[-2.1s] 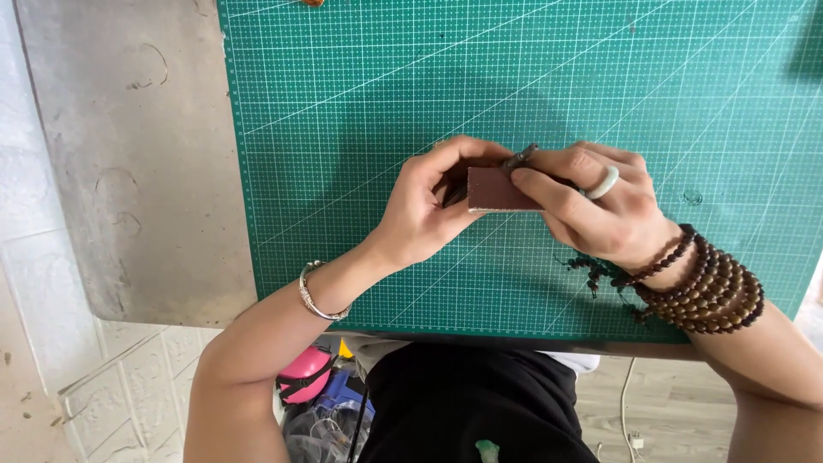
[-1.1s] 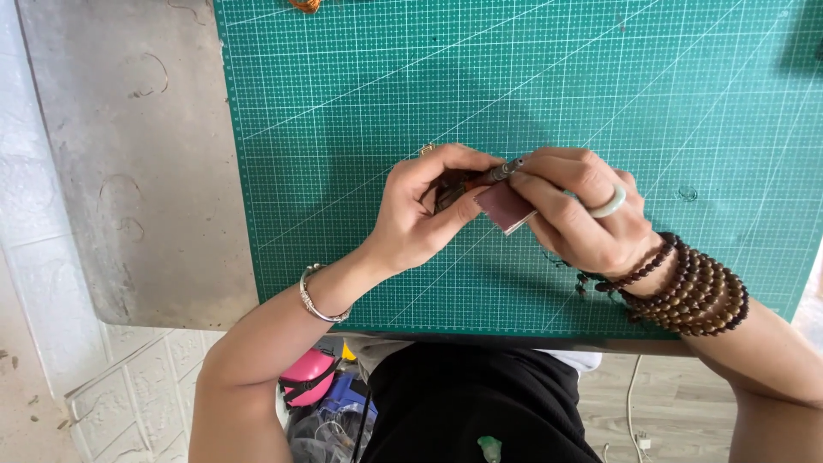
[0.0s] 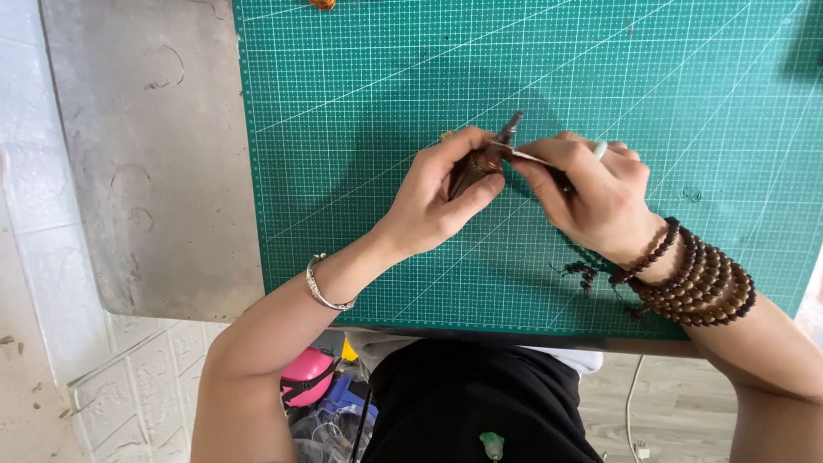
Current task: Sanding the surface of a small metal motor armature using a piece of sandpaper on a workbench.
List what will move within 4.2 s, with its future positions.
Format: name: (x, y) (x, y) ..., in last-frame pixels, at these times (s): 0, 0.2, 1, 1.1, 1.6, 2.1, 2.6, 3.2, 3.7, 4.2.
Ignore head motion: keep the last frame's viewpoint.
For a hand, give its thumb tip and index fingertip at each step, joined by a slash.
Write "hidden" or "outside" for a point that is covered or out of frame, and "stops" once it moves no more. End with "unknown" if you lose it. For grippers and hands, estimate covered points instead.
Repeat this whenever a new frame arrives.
small metal motor armature: (481, 166) (484, 168) (485, 166) (484, 168) (479, 170) (483, 177) (482, 179) (481, 181) (478, 192) (477, 193)
brown sandpaper strip: (531, 158) (530, 141) (553, 124) (553, 126) (549, 133) (554, 132) (552, 133) (584, 141) (533, 192) (535, 184)
left hand: (495, 175)/(508, 159) (511, 182)/(514, 157) (510, 177)/(513, 150) (511, 180)/(511, 145) (502, 177)/(509, 147) (505, 185)/(510, 150) (505, 184)/(510, 155) (503, 191)/(508, 159) (499, 204)/(510, 168) (503, 200)/(511, 163)
right hand: (522, 159)/(527, 155) (529, 145)/(542, 149) (543, 132)/(559, 147) (544, 132)/(562, 149) (542, 137)/(568, 156) (540, 136)/(567, 153) (536, 134)/(568, 156) (573, 146)/(591, 138) (541, 189)/(548, 170) (548, 174)/(552, 167)

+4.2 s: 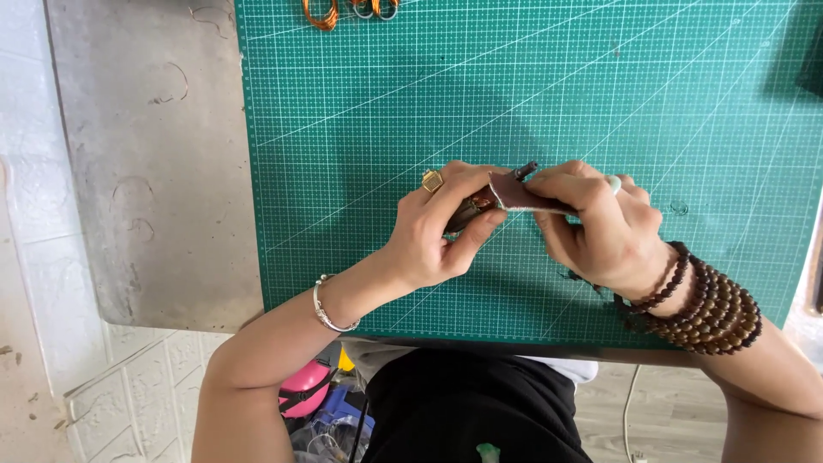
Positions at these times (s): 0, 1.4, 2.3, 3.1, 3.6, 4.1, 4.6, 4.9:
small metal motor armature: (472, 206) (473, 199) (476, 196) (475, 191) (479, 189) (483, 185) (477, 182) (482, 191)
brown sandpaper strip: (527, 197) (542, 160) (610, 104) (526, 171) (523, 152) stops
left hand: (497, 213)/(504, 177) (497, 203)/(499, 166) (503, 203)/(495, 172) (502, 194)/(498, 169) stops
right hand: (540, 188)/(543, 180) (534, 164)/(557, 175) (598, 119)/(609, 140) (527, 175)/(544, 175) (521, 160)/(534, 164) (518, 157)/(533, 166) (524, 159)/(539, 172) (529, 150)/(541, 166)

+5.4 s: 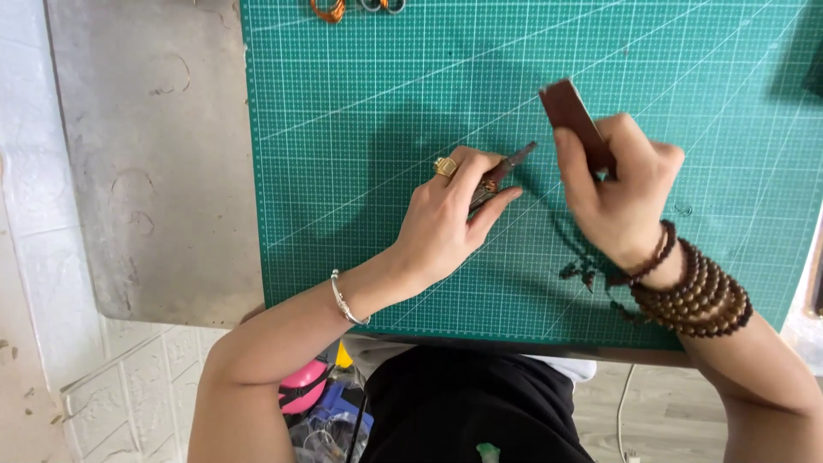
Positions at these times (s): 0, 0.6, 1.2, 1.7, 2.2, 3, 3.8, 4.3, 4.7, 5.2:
small metal motor armature: (486, 188) (483, 187) (486, 168) (490, 169) (487, 168) (479, 162) (474, 144) (471, 143) stops
brown sandpaper strip: (576, 122) (588, 111) (533, 130) (533, 126) (532, 122) (528, 118) (532, 111) (513, 99) stops
left hand: (515, 194)/(500, 170) (516, 195)/(497, 170) (499, 176)/(494, 141) (500, 175)/(502, 143) (497, 176)/(502, 144) (487, 177)/(494, 134) (491, 160)/(478, 117) stops
right hand: (564, 135)/(579, 163) (573, 128)/(588, 154) (525, 145)/(534, 91) (524, 139)/(529, 90) (518, 132)/(540, 89) (519, 144)/(520, 122) (532, 126)/(510, 110) (545, 131)/(509, 112) stops

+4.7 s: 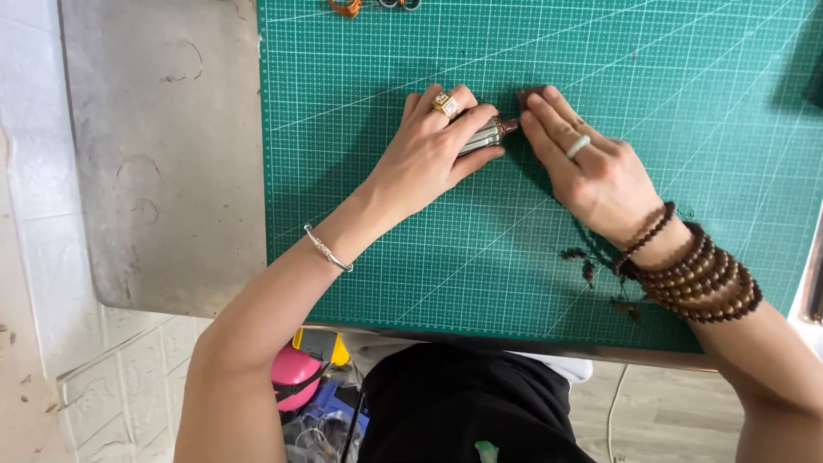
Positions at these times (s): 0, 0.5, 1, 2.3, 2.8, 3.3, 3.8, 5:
small metal motor armature: (484, 134) (482, 135) (484, 135) (486, 139) (493, 131) (484, 124) (485, 117) (485, 110)
brown sandpaper strip: (529, 99) (531, 98) (534, 96) (575, 95) (542, 95) (532, 85) (534, 74) (536, 84)
left hand: (501, 150)/(492, 115) (502, 153)/(497, 113) (503, 155)/(497, 116) (503, 157)/(502, 106) (503, 147)/(506, 103) (498, 135)/(494, 101) (499, 129)/(491, 95) (500, 128)/(494, 92)
right hand: (560, 137)/(524, 118) (560, 135)/(526, 112) (555, 138)/(529, 113) (584, 136)/(570, 115) (558, 134)/(536, 111) (548, 121)/(521, 101) (546, 120)/(522, 94) (553, 130)/(524, 103)

